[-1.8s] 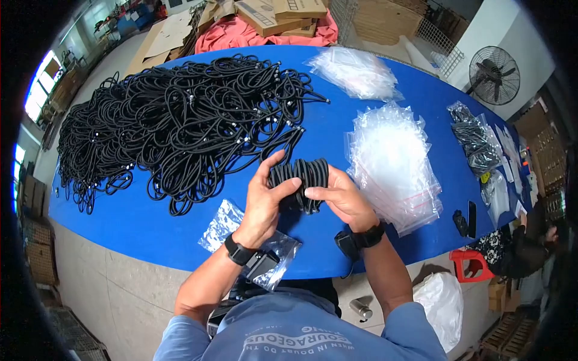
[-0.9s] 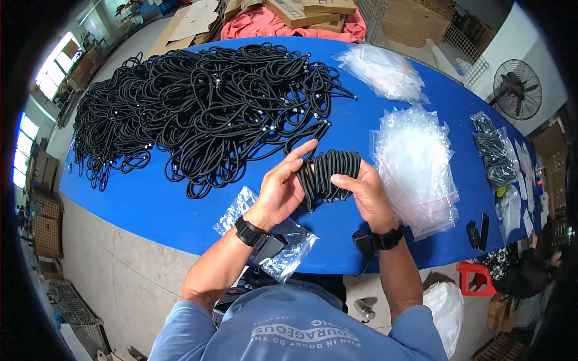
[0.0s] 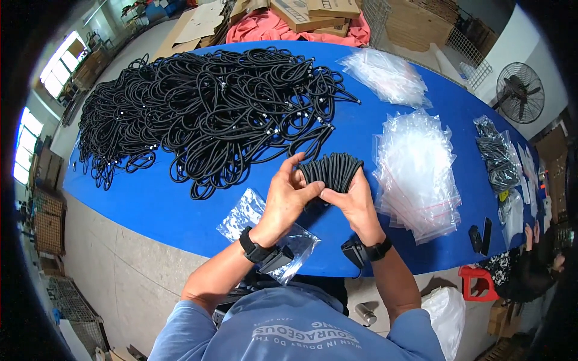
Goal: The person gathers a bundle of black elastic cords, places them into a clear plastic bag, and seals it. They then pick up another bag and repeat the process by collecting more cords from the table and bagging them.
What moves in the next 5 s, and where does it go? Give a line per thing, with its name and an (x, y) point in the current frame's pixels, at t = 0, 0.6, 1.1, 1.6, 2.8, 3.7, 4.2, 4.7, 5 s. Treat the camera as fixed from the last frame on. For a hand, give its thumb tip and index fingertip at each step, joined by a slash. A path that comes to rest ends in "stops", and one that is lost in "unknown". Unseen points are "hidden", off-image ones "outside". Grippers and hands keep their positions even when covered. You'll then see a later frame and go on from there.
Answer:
bundle of black elastic cords: (331, 173) (325, 175) (335, 174) (339, 174) (342, 171) (332, 171) (335, 175) (337, 177) (340, 180)
left hand: (317, 180)/(308, 158) (298, 172)/(308, 165) (312, 173)/(313, 165) (314, 173)/(318, 167) (318, 170)/(320, 166) (322, 174)/(324, 160) (328, 179)/(331, 171) (337, 181)/(337, 165) (335, 190)/(340, 176)
right hand: (320, 188)/(333, 163) (314, 192)/(328, 163) (316, 191)/(339, 160) (325, 184)/(341, 166) (332, 171)/(350, 162) (345, 172)/(333, 170) (352, 165)/(341, 163) (358, 161)/(347, 159) (362, 166)/(350, 164)

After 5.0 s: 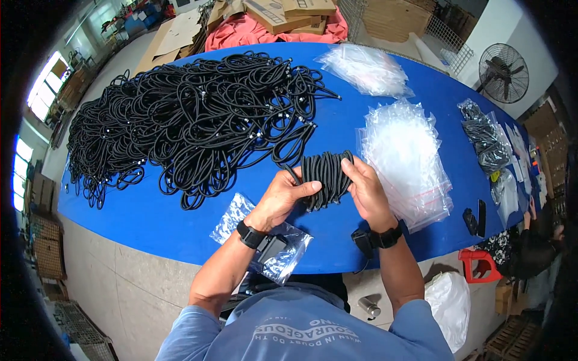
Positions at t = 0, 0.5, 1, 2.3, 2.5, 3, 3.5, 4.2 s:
bundle of black elastic cords: (324, 177) (322, 188) (321, 186) (315, 191) (312, 189) (315, 190) (316, 187) (322, 186)
left hand: (320, 187)/(324, 173) (321, 204)/(329, 196) (322, 197)/(328, 189) (321, 202)/(329, 187) (320, 200)/(328, 186) (321, 200)/(328, 185) (321, 194)/(327, 185) (326, 200)/(330, 187)
right hand: (346, 161)/(333, 160) (339, 166)/(326, 170) (331, 176)/(334, 171) (341, 184)/(332, 181) (337, 186)/(333, 183) (334, 184)/(338, 177) (333, 185)/(339, 160) (329, 181)/(337, 165)

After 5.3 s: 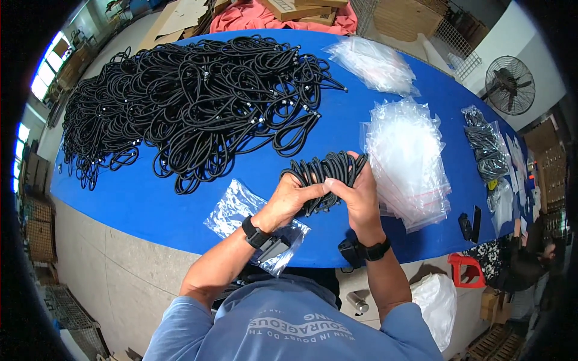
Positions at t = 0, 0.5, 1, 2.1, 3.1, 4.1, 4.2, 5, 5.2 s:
bundle of black elastic cords: (325, 176) (327, 178) (330, 178) (329, 176) (342, 183) (332, 161) (333, 161) (318, 155) (321, 164)
left hand: (324, 185)/(331, 180) (323, 192)/(331, 189) (326, 190)/(323, 211) (342, 207)/(334, 214) (338, 192)/(347, 148) (333, 172)/(326, 143) (332, 174)/(326, 145) (318, 159)/(324, 155) (321, 158)/(325, 156)
right hand: (334, 178)/(343, 154) (336, 176)/(341, 154) (328, 191)/(338, 155) (325, 190)/(344, 164) (338, 191)/(346, 159) (323, 174)/(342, 155) (322, 175)/(341, 156) (316, 169)/(331, 154) (318, 173)/(327, 155)

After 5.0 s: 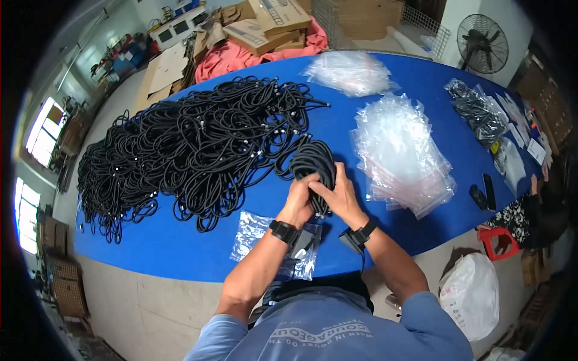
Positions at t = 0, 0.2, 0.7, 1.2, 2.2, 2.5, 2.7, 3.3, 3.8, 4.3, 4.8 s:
bundle of black elastic cords: (315, 170) (320, 177) (316, 201) (309, 206) (344, 217) (344, 216) (346, 217) (332, 218) (324, 225) (314, 226) (313, 223)
clear zip plastic bag: (274, 245) (274, 245) (274, 245) (274, 245) (267, 204) (273, 212) (274, 211) (274, 205) (274, 193) (286, 194) (291, 193)
left hand: (317, 173)/(321, 169) (317, 172)/(322, 169) (312, 174)/(307, 167) (297, 170)/(303, 174) (278, 209)/(278, 207) (297, 225)/(297, 220) (301, 231)/(300, 221) (310, 226)/(306, 212) (298, 205)/(297, 202) (289, 201)/(287, 198) (294, 206)/(292, 204)
right hand: (316, 182)/(326, 166) (319, 185)/(323, 167) (315, 210)/(313, 180) (318, 231)/(309, 185) (349, 237)/(343, 210) (350, 236)/(344, 206) (352, 236)/(345, 206) (340, 237)/(328, 218) (329, 245)/(331, 218) (323, 250)/(332, 210) (319, 244)/(324, 204)

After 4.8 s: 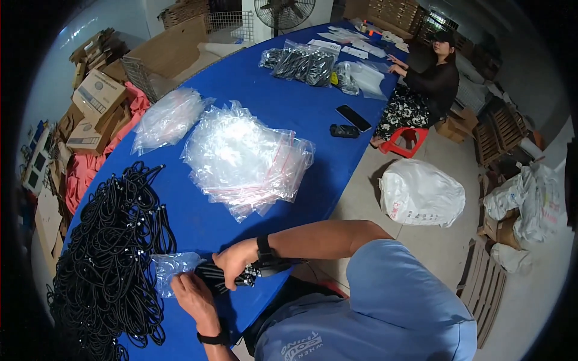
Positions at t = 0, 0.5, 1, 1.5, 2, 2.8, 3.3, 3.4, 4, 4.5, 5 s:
bundle of black elastic cords: (219, 275) (210, 269) (177, 254) (183, 254) (198, 253) (192, 263) (191, 258) (183, 257) (196, 282) (174, 276) (188, 282)
clear zip plastic bag: (177, 272) (172, 271) (137, 243) (155, 242) (186, 254) (188, 273) (187, 267) (176, 269) (192, 288) (167, 286) (182, 291)
left hand: (192, 276)/(189, 276) (197, 286)/(196, 288) (176, 271)/(172, 254) (200, 274)/(186, 257) (217, 272)/(210, 261) (171, 266)/(174, 269) (178, 247)/(161, 230) (177, 263)/(156, 237) (191, 304)/(183, 294) (149, 297)/(143, 297) (162, 290)/(155, 284)
right hand: (236, 288)/(216, 252) (225, 289)/(211, 251) (192, 281)/(180, 245) (202, 269)/(183, 232) (225, 270)/(209, 248) (192, 255)/(194, 235) (181, 246)/(178, 212) (185, 262)/(168, 215) (216, 273)/(204, 262) (194, 245)/(190, 239) (204, 249)/(199, 241)

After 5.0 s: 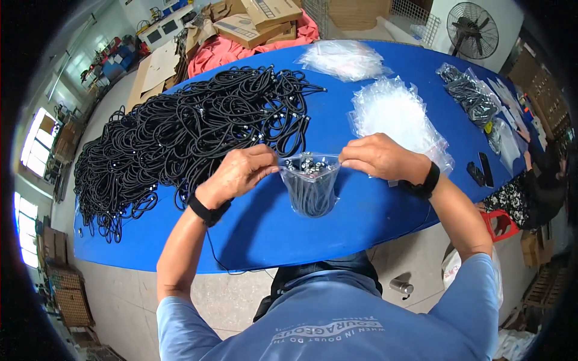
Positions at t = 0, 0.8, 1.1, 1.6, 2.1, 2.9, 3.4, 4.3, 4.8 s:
bundle of black elastic cords: (311, 183) (323, 184) (323, 179) (315, 166) (308, 174) (306, 183) (312, 183) (311, 185) (314, 192)
clear zip plastic bag: (311, 184) (323, 185) (323, 179) (315, 166) (308, 173) (306, 182) (312, 182) (311, 182) (314, 189)
left hand: (279, 172)/(275, 163) (311, 186)/(308, 173) (304, 177)/(294, 171) (288, 165)/(276, 160) (280, 172)/(267, 170) (269, 182)/(270, 179) (272, 192)/(269, 187) (290, 165)/(277, 151) (304, 179)/(298, 154)
right hand: (351, 168)/(351, 160) (330, 175)/(329, 165) (344, 166)/(346, 160) (352, 154)/(353, 150) (349, 159)/(352, 152) (344, 177)/(343, 165) (347, 178)/(354, 168) (326, 162)/(334, 150) (321, 169)/(323, 154)

